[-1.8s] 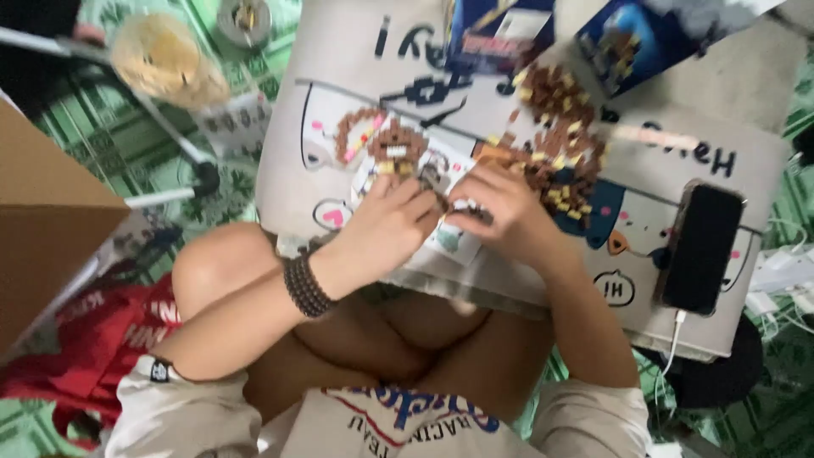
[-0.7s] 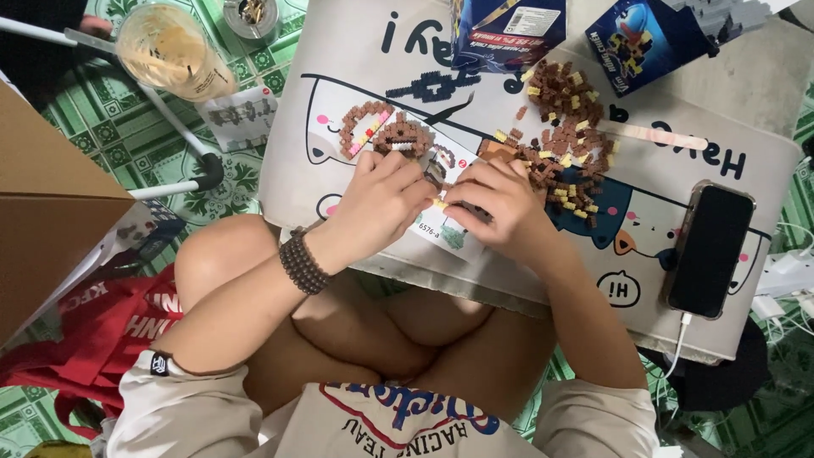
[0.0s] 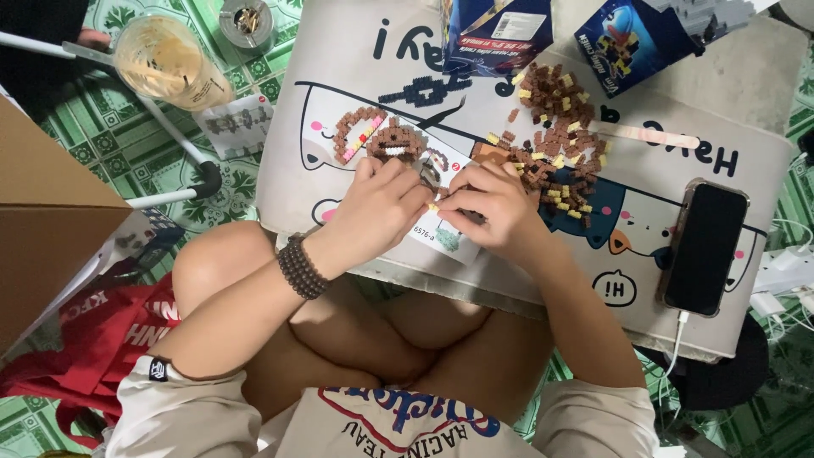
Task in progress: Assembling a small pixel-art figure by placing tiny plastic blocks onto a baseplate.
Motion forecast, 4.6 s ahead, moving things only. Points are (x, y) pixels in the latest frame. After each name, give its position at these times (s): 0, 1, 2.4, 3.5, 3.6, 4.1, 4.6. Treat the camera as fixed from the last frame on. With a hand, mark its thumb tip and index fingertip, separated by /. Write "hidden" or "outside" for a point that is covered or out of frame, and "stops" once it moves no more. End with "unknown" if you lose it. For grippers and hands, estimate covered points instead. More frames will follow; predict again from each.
left hand: (429, 201)/(419, 201) (425, 203)/(420, 206) (407, 221)/(412, 219) (401, 195)/(409, 185) (402, 197)/(408, 188) (422, 203)/(424, 195) (416, 195)/(415, 201)
right hand: (440, 208)/(445, 212) (438, 209)/(441, 208) (448, 197)/(444, 171) (497, 141)/(495, 142) (498, 140)/(496, 141) (423, 201)/(426, 194) (444, 202)/(444, 198)

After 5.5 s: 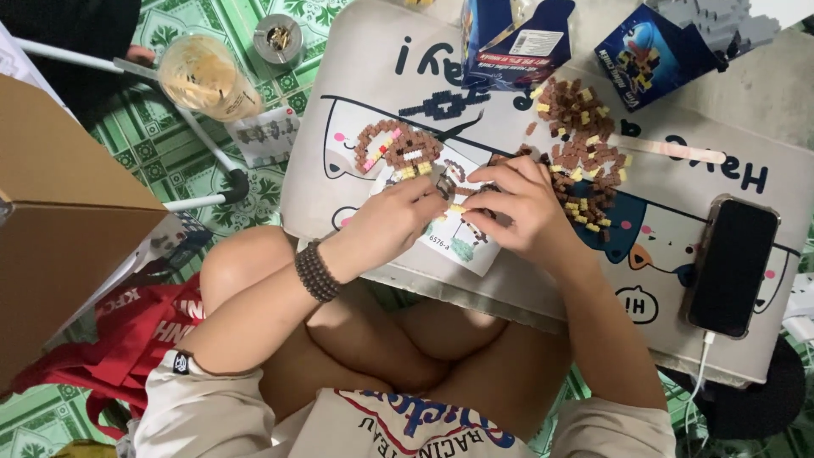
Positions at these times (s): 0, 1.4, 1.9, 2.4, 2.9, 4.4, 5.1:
small brown and yellow block assembly: (458, 204) (455, 212) (454, 210) (471, 216) stops
left hand: (439, 213)/(436, 217) (445, 214)/(443, 216) (437, 213)/(442, 219) (437, 222)/(444, 223) (387, 156)/(402, 148) (423, 203)/(424, 205) (429, 208)/(421, 205)
right hand: (465, 212)/(465, 209) (460, 219)/(459, 219) (459, 218)/(461, 218) (520, 166)/(515, 170) (529, 129)/(532, 125) (455, 225)/(463, 205) (454, 228)/(462, 204)

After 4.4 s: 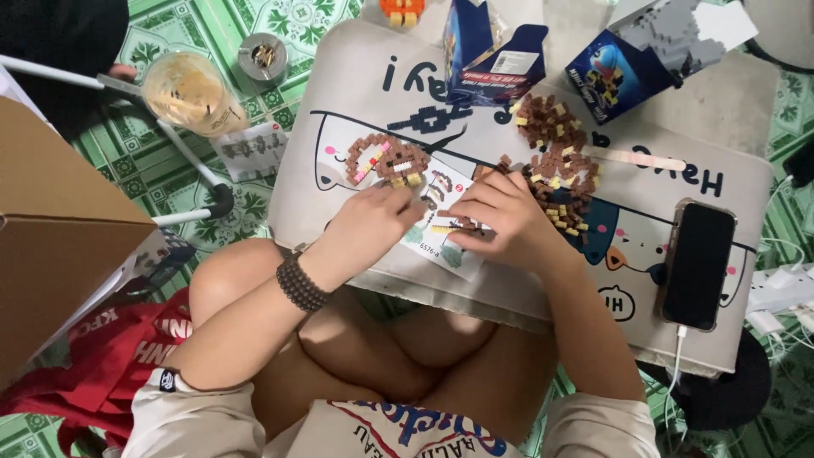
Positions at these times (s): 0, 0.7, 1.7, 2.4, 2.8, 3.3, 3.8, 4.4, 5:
small brown and yellow block assembly: (455, 225) (456, 225) (445, 223) (440, 223) (432, 230) stops
right hand: (444, 233)/(452, 213) (443, 235)/(450, 213) (444, 236)/(442, 213) (440, 237)/(441, 217) (430, 244)/(433, 219) (418, 249)/(428, 221) stops

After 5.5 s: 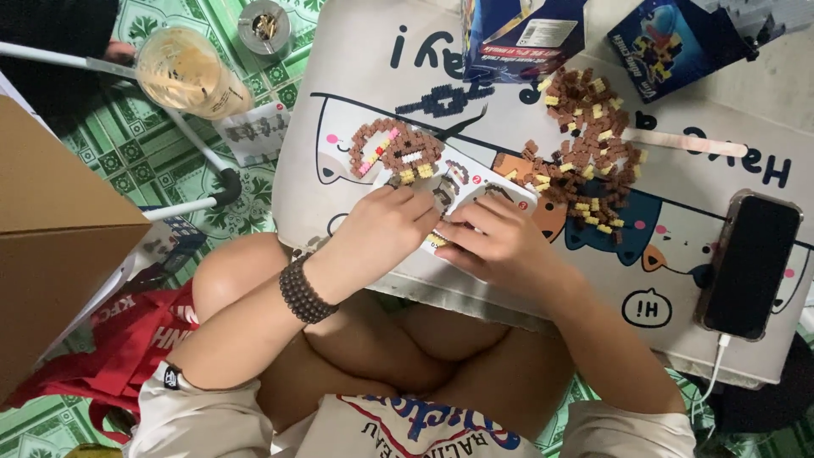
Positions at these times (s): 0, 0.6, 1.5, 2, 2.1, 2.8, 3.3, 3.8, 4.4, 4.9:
small brown and yellow block assembly: (438, 237) (441, 222) (456, 227) (456, 227) (456, 227) (438, 233) stops
left hand: (424, 215)/(425, 223) (414, 217)/(422, 222) (423, 233)/(432, 228) (398, 187)/(416, 177) (398, 182)/(421, 162) (431, 230)/(431, 232) (419, 219)/(419, 218) (422, 220)/(414, 221) (420, 214)/(420, 220) (413, 211)/(419, 219)
right hand: (434, 248)/(438, 230) (446, 233)/(445, 221) (553, 146)/(549, 147) (532, 153)/(531, 148) (529, 153)/(529, 150) (439, 241)/(440, 224) (447, 238)/(447, 222) (448, 233)/(443, 226) (440, 237)/(442, 225) (438, 236)/(441, 223)

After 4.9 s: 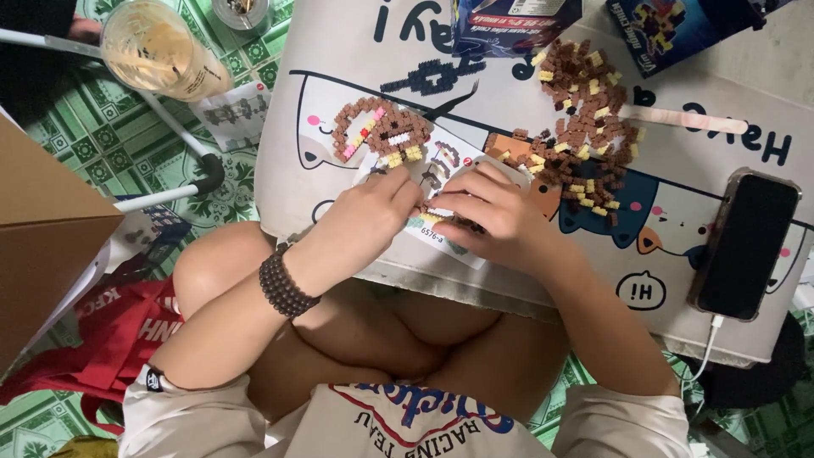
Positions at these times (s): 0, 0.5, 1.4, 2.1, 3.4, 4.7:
left hand: (403, 196)/(409, 204) (403, 195)/(412, 205) (396, 191)/(412, 195) (416, 218)/(419, 204) (412, 229)/(419, 219) (413, 229)/(418, 221)
right hand: (429, 222)/(432, 208) (429, 222)/(432, 206) (439, 208)/(434, 198) (440, 216)/(434, 196) (436, 222)/(429, 197) (433, 224)/(432, 195)

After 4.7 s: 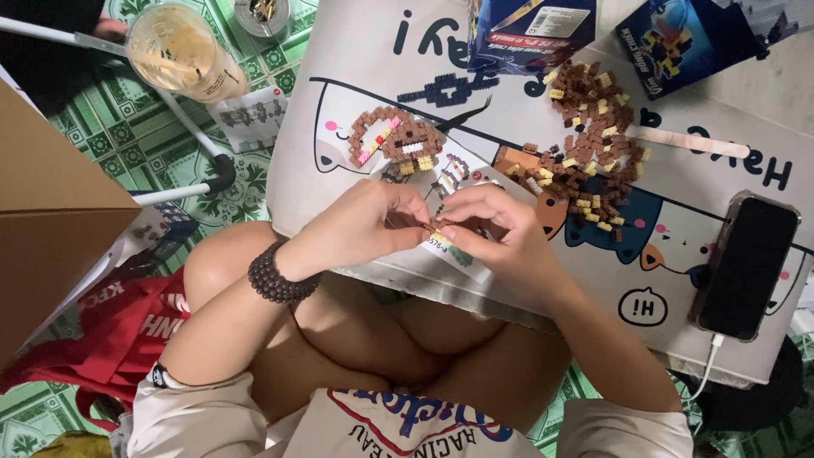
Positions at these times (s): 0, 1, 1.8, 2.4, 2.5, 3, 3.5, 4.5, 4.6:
small brown and yellow block assembly: (438, 232) (458, 208) (456, 207) (459, 208) (460, 209) (460, 212) (463, 210) (459, 198) (462, 200)
left hand: (424, 236)/(429, 228) (450, 216)/(451, 209) (447, 213)/(448, 208) (451, 216)/(453, 212) (451, 216)/(454, 212) (452, 217)/(450, 219) (451, 216)/(456, 211) (447, 199)/(457, 187) (454, 211)/(461, 175)
right hand: (445, 231)/(445, 203) (458, 211)/(465, 198) (459, 215)/(464, 200) (460, 207)/(466, 191) (460, 207)/(465, 191) (463, 208)/(466, 194) (470, 206)/(473, 183) (474, 196)/(473, 180) (480, 196)/(478, 185)

